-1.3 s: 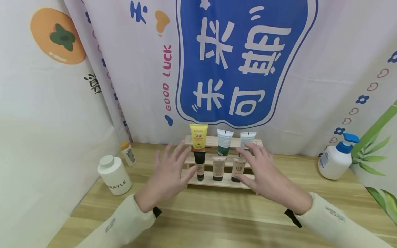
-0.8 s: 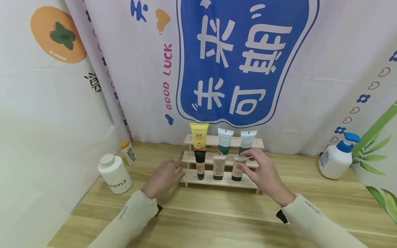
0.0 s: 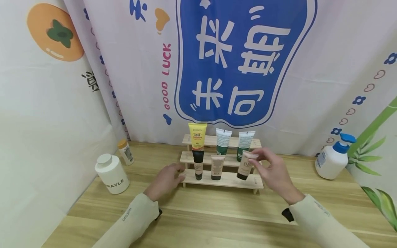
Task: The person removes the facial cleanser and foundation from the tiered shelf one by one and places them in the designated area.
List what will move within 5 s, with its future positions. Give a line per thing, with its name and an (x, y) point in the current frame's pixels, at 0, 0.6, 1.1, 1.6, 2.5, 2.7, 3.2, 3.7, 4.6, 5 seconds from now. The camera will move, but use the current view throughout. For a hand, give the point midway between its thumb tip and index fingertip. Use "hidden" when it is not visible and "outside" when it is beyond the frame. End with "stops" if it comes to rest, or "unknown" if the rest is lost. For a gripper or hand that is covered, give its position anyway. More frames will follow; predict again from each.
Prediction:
beige BB cream tube with black cap: (246, 165) (271, 165) (265, 168) (263, 172) stops
beige foundation tube with black cap: (217, 167) (217, 167) (217, 167) (217, 167) (217, 167) (217, 167) (217, 167) (217, 167) (237, 165) (266, 168)
right hand: (244, 158) (268, 153) (258, 155) (256, 159) (265, 149) (269, 146) (245, 156) (215, 163) (235, 159) (266, 161)

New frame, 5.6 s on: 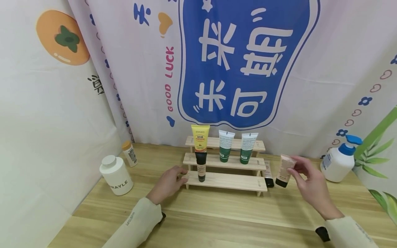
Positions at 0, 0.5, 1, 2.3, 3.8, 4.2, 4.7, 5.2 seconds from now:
beige foundation tube with black cap: (285, 171) (283, 173) (277, 173) stops
black and tan foundation tube: (201, 167) (201, 167) (201, 167) (201, 167) (253, 160) (295, 160) (290, 174) (289, 174)
right hand: (285, 163) (278, 160) (272, 164) (219, 165) (252, 151) (290, 146) (283, 159) (284, 159)

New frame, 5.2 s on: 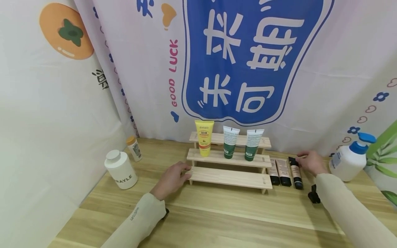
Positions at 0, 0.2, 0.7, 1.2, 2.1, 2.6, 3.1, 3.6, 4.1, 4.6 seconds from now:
green and white cleanser tube: (252, 145) (252, 145) (252, 145) (252, 145) (295, 179) (296, 210) (286, 211) stops
right hand: (290, 157) (285, 145) (252, 138) (249, 137) (291, 164) (284, 190) (275, 193) (276, 195) (274, 182) (244, 149)

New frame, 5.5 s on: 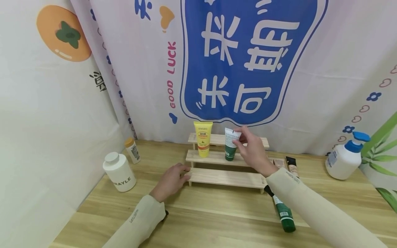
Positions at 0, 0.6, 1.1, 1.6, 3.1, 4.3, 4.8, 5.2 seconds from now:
green and white cleanser tube: (231, 144) (259, 147) (281, 160) (306, 205) (302, 221) stops
right hand: (228, 136) (257, 137) (281, 150) (294, 185) (289, 189) (211, 143) (201, 128) (203, 132)

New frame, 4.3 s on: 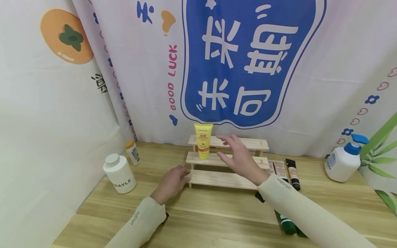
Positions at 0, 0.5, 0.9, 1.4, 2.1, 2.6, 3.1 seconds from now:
yellow cleanser tube: (203, 141) (203, 141) (206, 144) (224, 144) (274, 147) (306, 170) (327, 213)
right hand: (212, 144) (202, 130) (204, 134) (222, 132) (274, 133) (305, 150) (312, 188)

